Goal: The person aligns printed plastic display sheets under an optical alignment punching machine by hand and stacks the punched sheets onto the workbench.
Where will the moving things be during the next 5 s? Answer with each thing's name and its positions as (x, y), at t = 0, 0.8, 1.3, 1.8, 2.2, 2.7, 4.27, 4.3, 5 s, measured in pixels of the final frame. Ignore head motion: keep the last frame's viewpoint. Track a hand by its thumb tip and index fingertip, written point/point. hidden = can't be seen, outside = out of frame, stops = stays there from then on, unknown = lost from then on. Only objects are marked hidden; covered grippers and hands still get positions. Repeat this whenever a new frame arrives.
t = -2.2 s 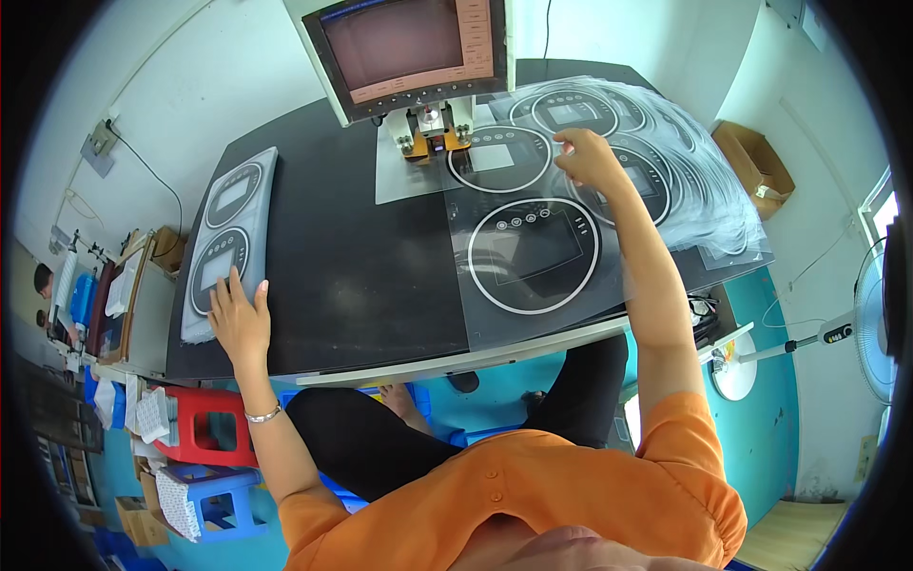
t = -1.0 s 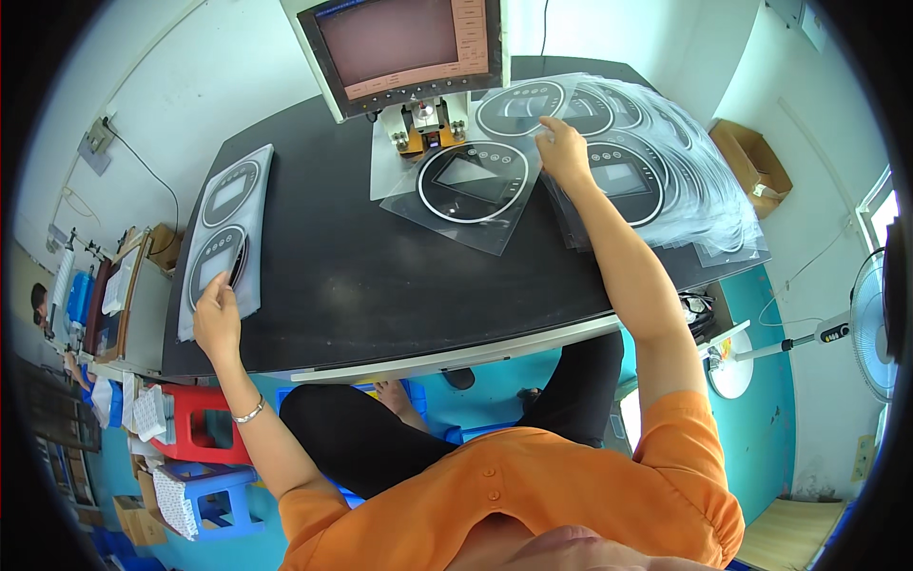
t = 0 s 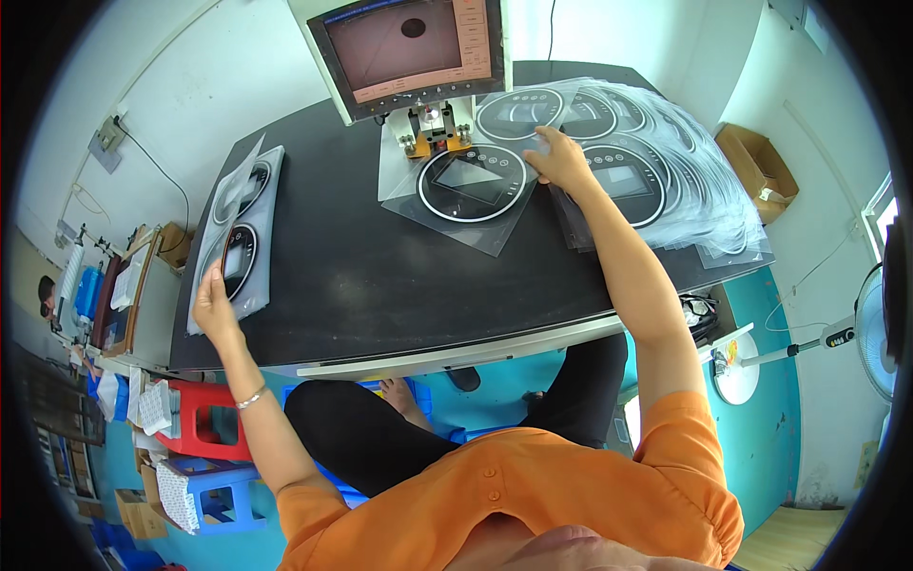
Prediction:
clear plastic sheet with two black dial prints: (498, 143) (573, 148) (578, 146) (576, 144) (586, 145) stops
clear plastic sheet with two black dial prints: (224, 223) (407, 207) (409, 213) (406, 214) (397, 185) (395, 153) (511, 202) stops
left hand: (217, 269)/(214, 260) (453, 308)/(469, 281) (466, 321)/(472, 292) (468, 322)/(471, 291) (445, 270)/(461, 242) (450, 211)/(456, 185) (423, 327)/(410, 275) (397, 311)/(380, 265) (243, 281)/(240, 278)
right hand: (529, 153)/(537, 132) (605, 151)/(603, 126) (571, 179)/(563, 152) (568, 178)/(561, 151) (582, 193)/(574, 153) (582, 188)/(575, 151) (551, 172)/(551, 149) (555, 172)/(556, 149) (557, 172)/(549, 152)

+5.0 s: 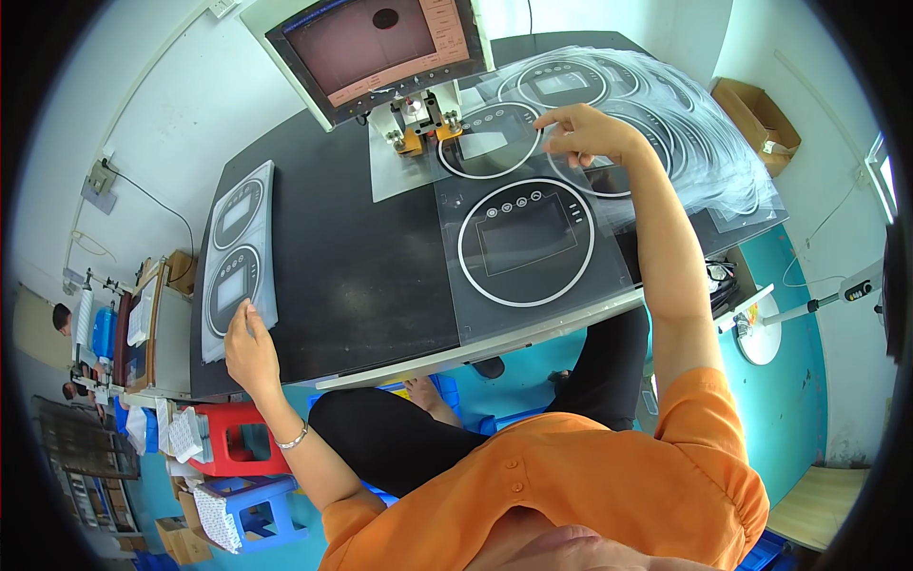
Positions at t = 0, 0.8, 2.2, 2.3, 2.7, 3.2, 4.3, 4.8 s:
clear plastic sheet with two black dial prints: (508, 178) (490, 131) (543, 123) (559, 121) (559, 123) (584, 116) (590, 110) (590, 110)
clear plastic sheet with two black dial prints: (235, 247) (237, 249) (377, 223) (395, 219) (417, 215) (421, 210) (385, 149) (380, 148)
left hand: (248, 307)/(245, 303) (239, 297)/(232, 292) (436, 312)/(430, 283) (451, 318)/(446, 287) (471, 328)/(467, 296) (474, 329)/(465, 291) (438, 199)/(437, 176) (435, 197)/(430, 171)
right hand: (551, 148)/(540, 127) (538, 113)/(531, 102) (600, 116)/(579, 98) (616, 113)/(595, 95) (609, 118)/(598, 92) (574, 153)/(558, 130) (555, 141)/(544, 120) (533, 142)/(522, 120)

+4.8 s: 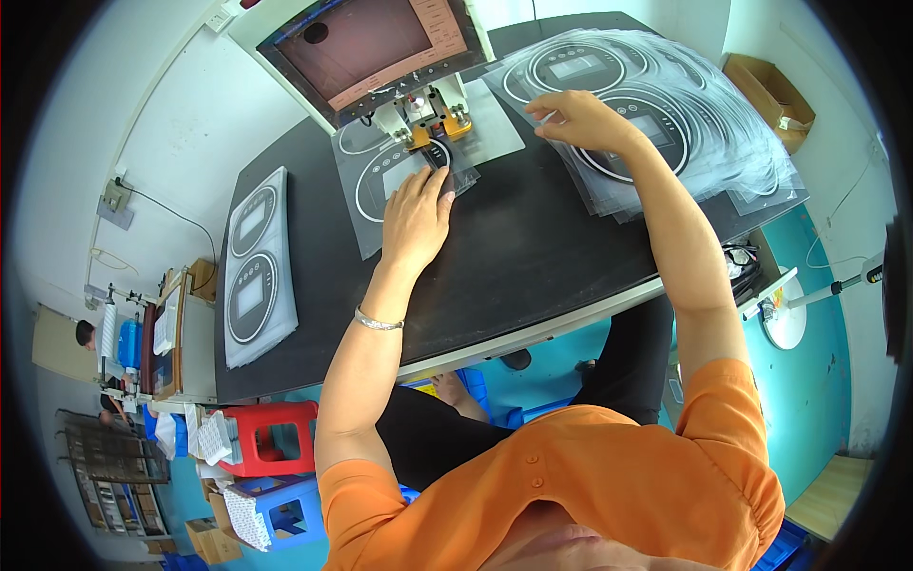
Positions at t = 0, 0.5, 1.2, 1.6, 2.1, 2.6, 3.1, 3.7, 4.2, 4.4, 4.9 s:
clear plastic sheet with two black dial prints: (385, 148) (412, 164) (516, 171) (518, 171) (529, 173) (518, 172) (517, 165) (502, 111) (506, 114) (504, 116) (503, 109)
left hand: (447, 193)/(441, 167) (485, 220)/(483, 197) (250, 365)/(200, 284) (255, 398)/(206, 342) (141, 393)/(98, 346) (149, 425)/(108, 388) (143, 372)/(101, 323) (151, 450)/(109, 415) (165, 439)/(119, 400) (150, 412)/(102, 369) (130, 413)/(84, 376)
right hand: (542, 131)/(529, 109) (503, 145)/(503, 137) (558, 132)/(552, 118) (559, 133)/(552, 119) (569, 132)/(562, 119) (567, 134)/(554, 121) (554, 124)/(562, 127) (553, 110)/(555, 101) (554, 106)/(555, 83) (550, 109)/(548, 91) (543, 106)/(551, 86)

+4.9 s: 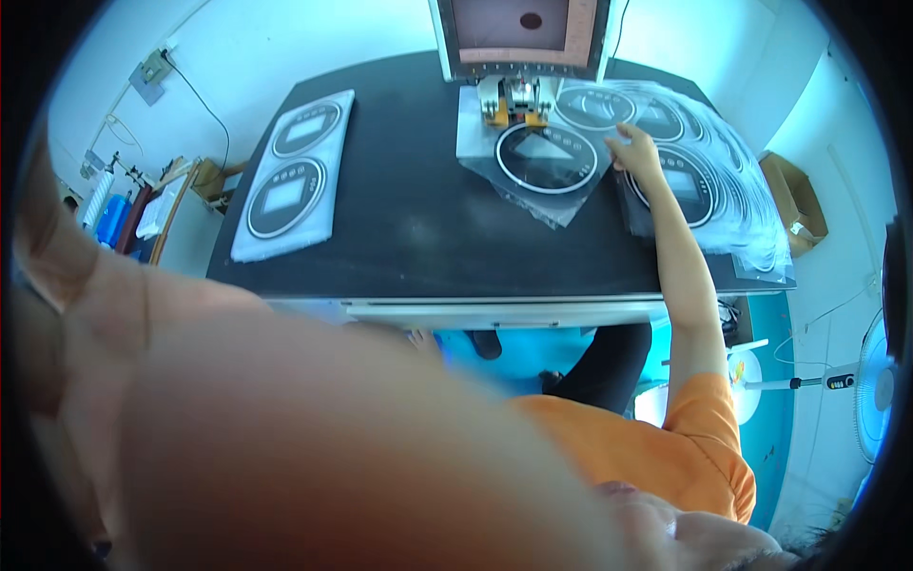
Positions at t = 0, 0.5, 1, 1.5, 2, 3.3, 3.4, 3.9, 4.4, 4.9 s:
clear plastic sheet with two black dial prints: (576, 128) (622, 151) (627, 151) (676, 142) stops
clear plastic sheet with two black dial prints: (298, 157) (298, 157) (300, 168) (292, 184) (302, 160) (300, 166) (300, 169) (301, 171) (364, 186) (468, 190)
left hand: (253, 201)/(191, 134) (336, 198)/(301, 159) (338, 227)/(323, 206) (319, 243)/(314, 228) (331, 219)/(329, 207) (331, 229)/(326, 215) (326, 232)/(321, 217) (321, 232)/(320, 218) (423, 246)/(424, 228) (513, 300)/(529, 274)
right hand: (607, 140)/(617, 126) (668, 163)/(663, 138) (622, 192)/(613, 163) unknown

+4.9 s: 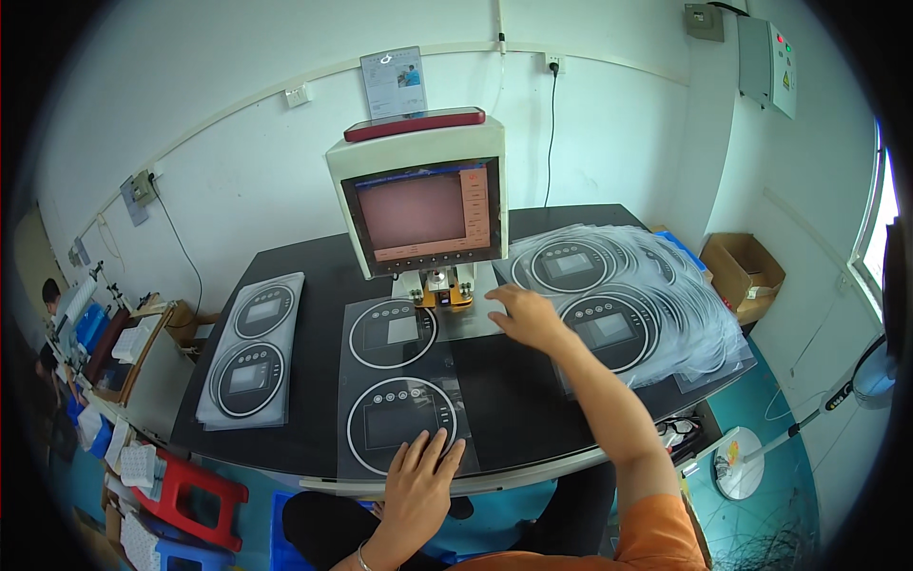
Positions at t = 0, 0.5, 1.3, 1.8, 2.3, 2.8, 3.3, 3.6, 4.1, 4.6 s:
clear plastic sheet with two black dial prints: (397, 373) (408, 367) (398, 314) (399, 296) (396, 299) (470, 364) (500, 353) (501, 352) (496, 309) (498, 300)
clear plastic sheet with two black dial prints: (255, 340) (255, 340) (255, 340) (255, 340) (255, 340) (255, 340) (255, 340) (256, 339) (303, 350) (304, 350)
left hand: (448, 469)/(461, 444) (460, 464)/(474, 437) (441, 380)/(450, 363) (443, 363)/(450, 340) (437, 359)/(433, 334) (506, 487)/(516, 446) (309, 426)/(281, 396) (268, 398)/(265, 391) (368, 415)/(371, 397) (370, 419)/(373, 401)
right hand: (493, 317)/(491, 299) (499, 343)/(495, 333) (497, 344)/(492, 331) (498, 344)/(493, 333) (494, 336)/(490, 320) (504, 337)/(507, 313) (533, 323)/(533, 300) (536, 328)/(532, 305) (531, 301)/(530, 284) (533, 296)/(536, 281)

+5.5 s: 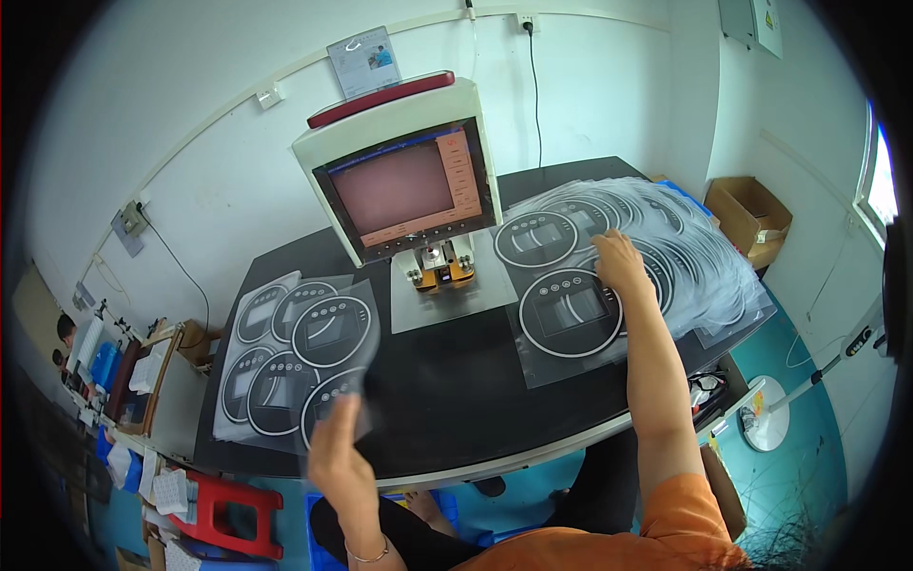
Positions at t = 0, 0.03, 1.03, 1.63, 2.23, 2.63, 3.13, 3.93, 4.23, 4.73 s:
clear plastic sheet with two black dial prints: (552, 267) (552, 267) (556, 269) (571, 261) stops
clear plastic sheet with two black dial prints: (338, 368) (333, 367) (417, 350) (415, 349) (397, 281) (399, 281) (398, 281) (485, 337) (506, 325) (507, 327)
left hand: (360, 438)/(370, 405) (336, 434)/(342, 398) (462, 446)/(483, 421) (461, 447)/(480, 413) (449, 337)/(455, 312) (453, 339)/(454, 315) (455, 338)/(454, 313) (530, 470)/(538, 425) (371, 459)/(363, 416) (309, 423)/(305, 404)
right hand: (602, 261)/(594, 244) (602, 263)/(595, 242) (525, 323)/(523, 298) (550, 316)/(543, 282) (550, 312)/(542, 280) (549, 309)/(541, 280) (546, 304)/(539, 277) (521, 305)/(521, 285) (538, 296)/(536, 275) (539, 293)/(536, 274)

